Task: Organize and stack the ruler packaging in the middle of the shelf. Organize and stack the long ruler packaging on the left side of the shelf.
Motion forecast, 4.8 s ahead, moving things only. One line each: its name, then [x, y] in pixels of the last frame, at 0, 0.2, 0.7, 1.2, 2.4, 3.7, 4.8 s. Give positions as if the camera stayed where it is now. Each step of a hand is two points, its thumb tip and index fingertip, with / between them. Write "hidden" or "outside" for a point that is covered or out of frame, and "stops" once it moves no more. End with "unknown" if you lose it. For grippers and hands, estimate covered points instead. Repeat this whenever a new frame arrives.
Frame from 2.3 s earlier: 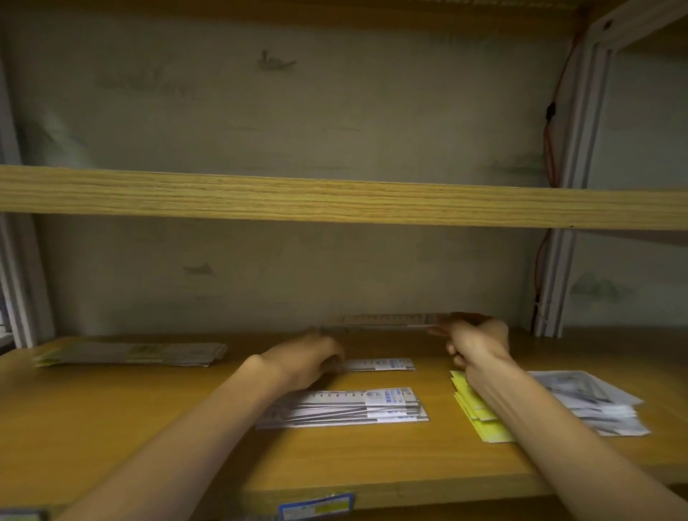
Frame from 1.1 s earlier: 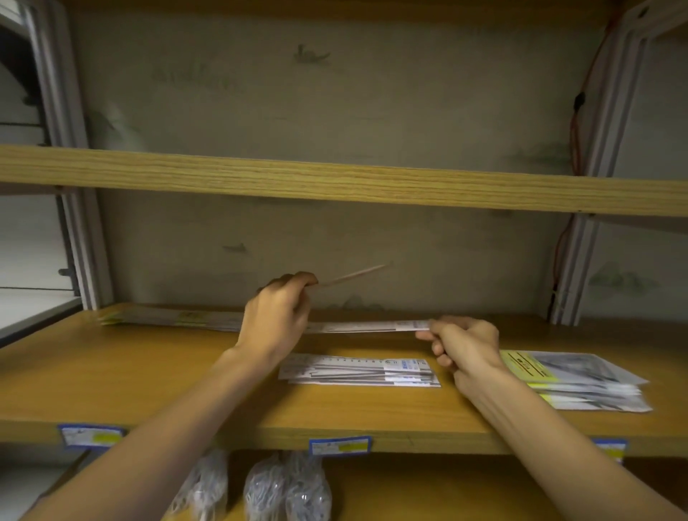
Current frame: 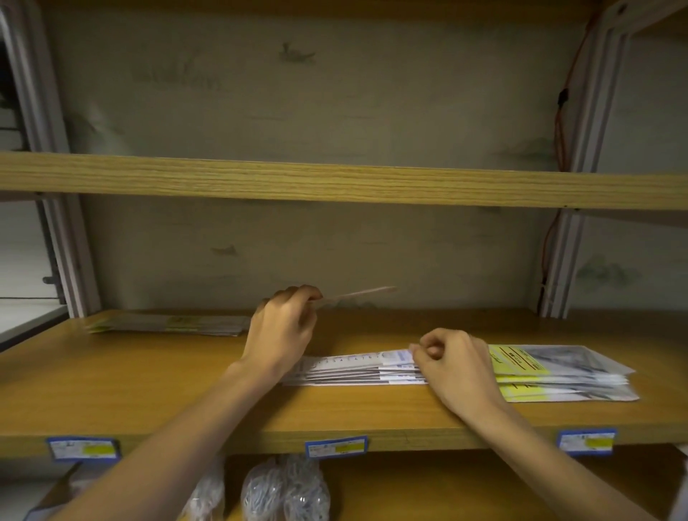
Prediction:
packaged ruler with white and blue label: [340, 298] [339, 297] [360, 305] [364, 322] [353, 359] stops
left hand: [311, 310]/[318, 294] [310, 309]/[317, 294] [326, 317]/[336, 301] [284, 312]/[301, 300] [279, 334]/[295, 324] [136, 311]/[148, 298] [126, 319]/[139, 302]
right hand: [411, 341]/[417, 337] [417, 329]/[417, 330] [416, 298]/[414, 300] [428, 315]/[426, 314] [407, 321]/[402, 320] [217, 297]/[223, 295] [215, 291]/[216, 295]

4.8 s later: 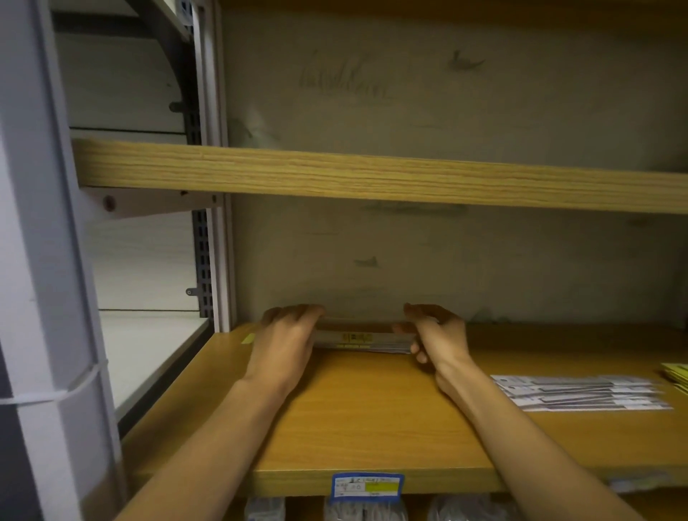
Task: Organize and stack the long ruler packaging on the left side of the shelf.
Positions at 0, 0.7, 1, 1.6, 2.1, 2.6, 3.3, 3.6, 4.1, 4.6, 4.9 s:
long packaged ruler with yellow label: [355, 325] [369, 306] [369, 306] [374, 310] [375, 318] [371, 338] [352, 378] [349, 382] [349, 383] [348, 394] [348, 394]
long packaged ruler with yellow label: [355, 339] [355, 339] [355, 339] [346, 341] [334, 328] [307, 309] [328, 313] [328, 315] [324, 319] [318, 323] [341, 324]
left hand: [307, 335]/[320, 317] [326, 338]/[332, 325] [317, 339]/[328, 326] [312, 329]/[320, 324] [292, 328]/[300, 320] [285, 319]/[291, 306] [293, 325]/[298, 312] [295, 327]/[299, 314] [297, 329]/[302, 320] [295, 330]/[299, 320] [296, 335]/[304, 327]
right hand: [407, 306]/[408, 310] [430, 308]/[430, 310] [429, 309]/[431, 311] [434, 316]/[432, 317] [445, 323]/[440, 322] [444, 330]/[440, 327] [422, 351]/[422, 347] [415, 356]/[416, 350] [413, 358]/[413, 363] [415, 356]/[415, 353] [425, 300]/[425, 312]

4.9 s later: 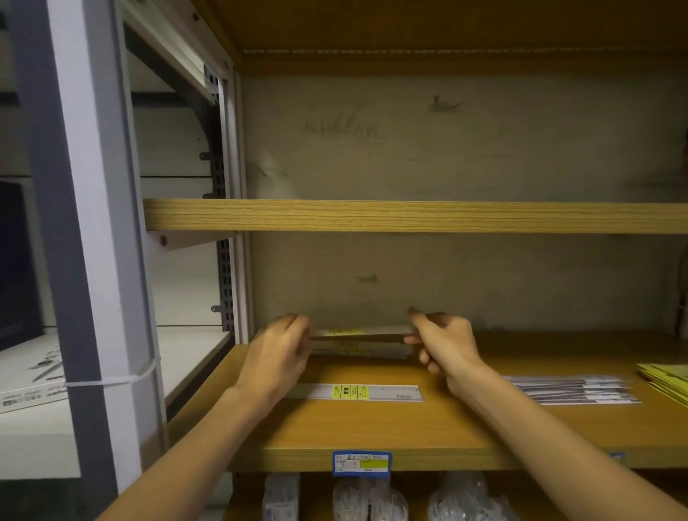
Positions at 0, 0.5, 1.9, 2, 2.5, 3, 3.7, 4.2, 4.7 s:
long packaged ruler with yellow label: [342, 332] [357, 353] [347, 393] stops
long packaged ruler with yellow label: [348, 348] [348, 348] [348, 348] [348, 348] [355, 331] [370, 325] [379, 323] [379, 334] [343, 378]
long packaged ruler with yellow label: hidden hidden hidden hidden [351, 348] [351, 348] [353, 343] [327, 313] [326, 322]
left hand: [304, 342]/[311, 335] [281, 331]/[300, 313] [339, 349]/[338, 337] [339, 342]/[339, 337] [331, 329]/[338, 324] [330, 345]/[331, 337] [329, 336]/[331, 335] [302, 323]/[310, 314] [297, 333]/[306, 319]
right hand: [412, 309]/[413, 320] [417, 338]/[416, 340] [412, 333]/[412, 339] [413, 331]/[411, 338] [403, 323]/[403, 329] [425, 327]/[419, 333] [437, 329]/[435, 333] [437, 337]/[429, 340] [403, 357]/[403, 353]

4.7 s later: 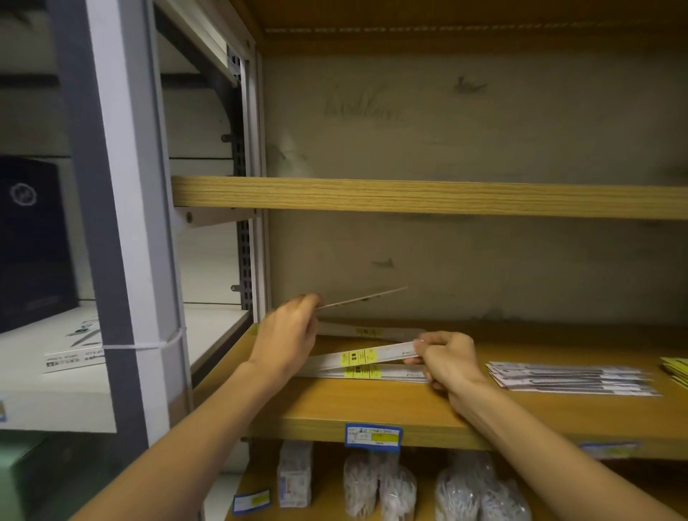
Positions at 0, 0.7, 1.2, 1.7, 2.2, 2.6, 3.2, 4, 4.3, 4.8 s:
long packaged ruler with yellow label: [357, 357] [358, 371] [358, 371] [358, 371] hidden hidden hidden hidden hidden hidden
long packaged ruler with yellow label: [342, 303] [342, 314] [358, 320] [358, 358] [355, 369] stops
long packaged ruler with yellow label: [364, 332] [364, 332] [364, 332] [364, 332] [364, 332] [364, 332] [366, 320] [374, 306] [386, 298] [399, 292]
long packaged ruler with yellow label: hidden hidden hidden hidden hidden hidden [370, 331] [370, 331] [370, 331] [363, 316]
left hand: [313, 311]/[322, 299] [314, 323]/[322, 313] [317, 326]/[329, 306] [299, 323]/[312, 303] [313, 310]/[326, 297] [351, 331]/[351, 319] [343, 313]/[346, 310] [350, 315]/[348, 311] [355, 334]/[359, 315] [337, 313]/[353, 301]
right hand: [416, 340]/[417, 336] [427, 312]/[423, 323] [418, 315]/[421, 315] [416, 345]/[421, 342] [402, 354]/[418, 344] [406, 317]/[416, 323] [429, 305]/[431, 319] [441, 301]/[437, 303] [460, 296]/[455, 297] [469, 298]/[468, 296]

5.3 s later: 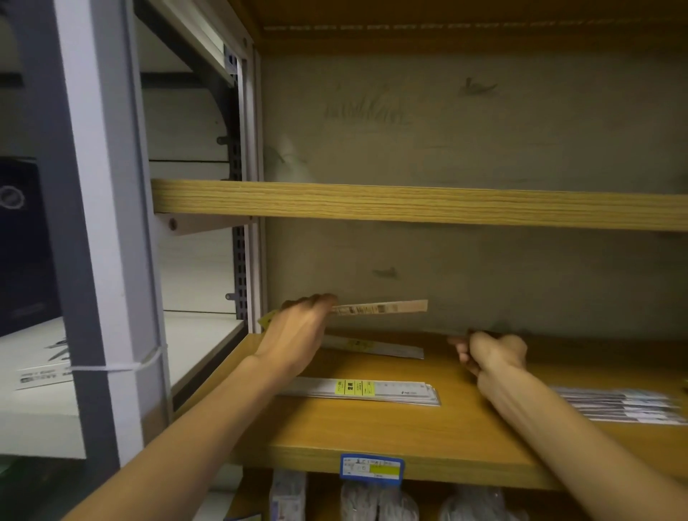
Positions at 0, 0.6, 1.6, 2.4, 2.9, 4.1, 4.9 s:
long packaged ruler with yellow label: [400, 329] [367, 375] [365, 389] [365, 389] hidden hidden hidden
long packaged ruler with yellow label: [350, 309] [355, 315] [352, 336] [360, 372] [359, 385] stops
long packaged ruler with yellow label: [359, 345] [359, 345] [359, 345] [359, 345] [359, 345] [359, 345] [367, 311]
left hand: [318, 313]/[333, 302] [328, 321]/[339, 310] [327, 342]/[338, 328] [303, 332]/[321, 314] [313, 330]/[331, 310] [350, 341]/[353, 338] [348, 305]/[359, 297]
right hand: [469, 336]/[463, 340] [428, 362]/[442, 356] [431, 336]/[428, 342] [433, 359]/[429, 361] [425, 364]/[432, 379] [414, 309]/[419, 332] [422, 297]/[425, 308]

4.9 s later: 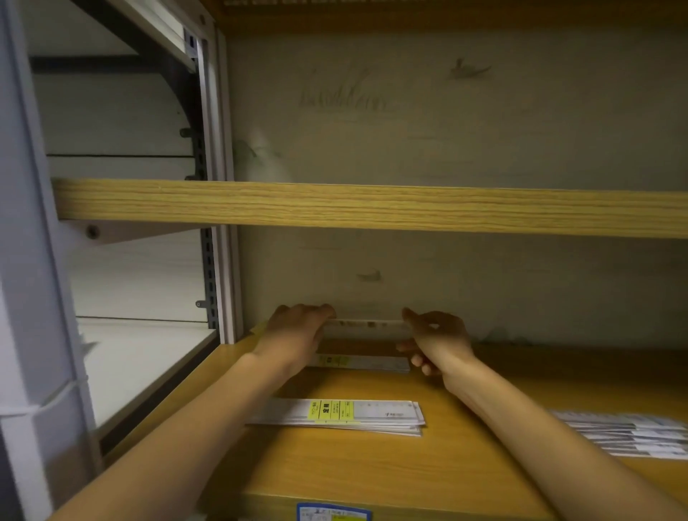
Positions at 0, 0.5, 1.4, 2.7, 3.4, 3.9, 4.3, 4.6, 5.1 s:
long packaged ruler with yellow label: [344, 322] [363, 320] [376, 324] [342, 375] [329, 402] [329, 415] [329, 415] [329, 415] hidden
long packaged ruler with yellow label: [335, 361] [335, 361] [335, 361] [306, 325] [299, 338] [315, 336] [332, 346] [320, 387] [320, 403]
left hand: [323, 315]/[337, 305] [319, 325]/[316, 328] [321, 349]/[327, 349] [271, 343]/[290, 322] [262, 357]/[283, 336] [275, 359]/[298, 335] [282, 348]/[304, 322] [265, 339]/[290, 311] [289, 331]/[311, 307]
right hand: [405, 307]/[409, 318] [418, 324]/[414, 324] [435, 326]/[432, 327] [417, 376]/[421, 365] [405, 382]/[415, 368] [415, 315]/[417, 333] [411, 349]/[406, 358] [400, 368]/[393, 365] [397, 371]/[396, 367]

